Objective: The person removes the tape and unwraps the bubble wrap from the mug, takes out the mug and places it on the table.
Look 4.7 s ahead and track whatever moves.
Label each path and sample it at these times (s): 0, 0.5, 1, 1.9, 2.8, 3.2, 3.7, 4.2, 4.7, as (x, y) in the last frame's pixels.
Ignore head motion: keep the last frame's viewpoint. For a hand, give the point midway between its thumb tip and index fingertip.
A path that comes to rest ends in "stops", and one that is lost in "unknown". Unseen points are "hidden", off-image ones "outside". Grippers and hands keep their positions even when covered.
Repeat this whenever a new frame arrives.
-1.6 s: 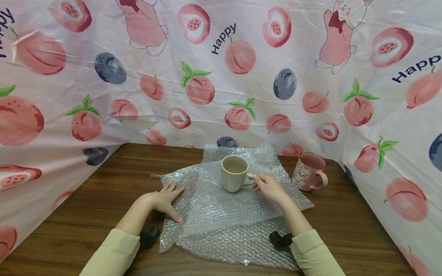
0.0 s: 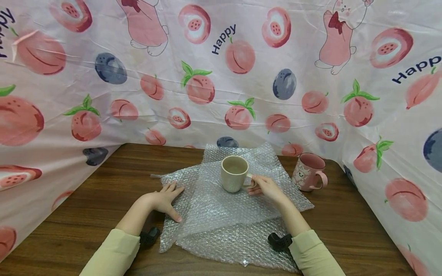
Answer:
beige ceramic mug: (235, 174) (234, 174) (235, 175) (238, 174) (243, 172) (245, 169) (247, 168) (252, 164) (257, 161)
right hand: (245, 181) (245, 181) (245, 181) (249, 180) (255, 177) (257, 175) (259, 173) (264, 170) (269, 169)

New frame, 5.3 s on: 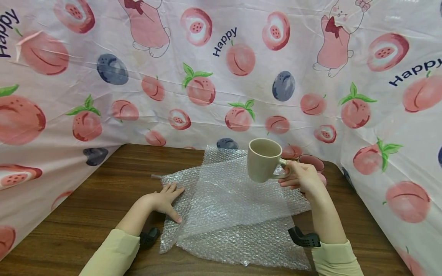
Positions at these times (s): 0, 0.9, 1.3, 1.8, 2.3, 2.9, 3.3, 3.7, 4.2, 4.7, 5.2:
beige ceramic mug: (264, 160) (281, 155) (288, 154) (295, 153) (304, 153) (316, 152) (322, 151) (329, 152) (336, 153) (343, 155) (348, 159)
right hand: (277, 168) (293, 163) (301, 163) (309, 163) (319, 162) (331, 162) (337, 163) (343, 164) (348, 165) (354, 168) (356, 172)

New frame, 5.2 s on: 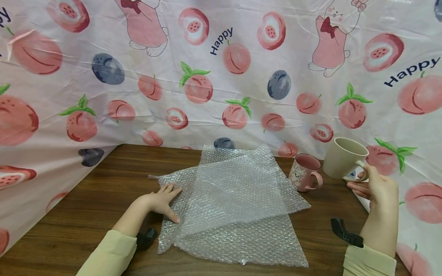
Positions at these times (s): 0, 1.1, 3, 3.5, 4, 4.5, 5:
beige ceramic mug: (345, 159) (344, 166) (338, 176) (337, 178) (336, 179) (336, 180) hidden
right hand: (352, 172) (350, 178) (342, 187) (340, 189) (339, 190) (339, 192) unknown

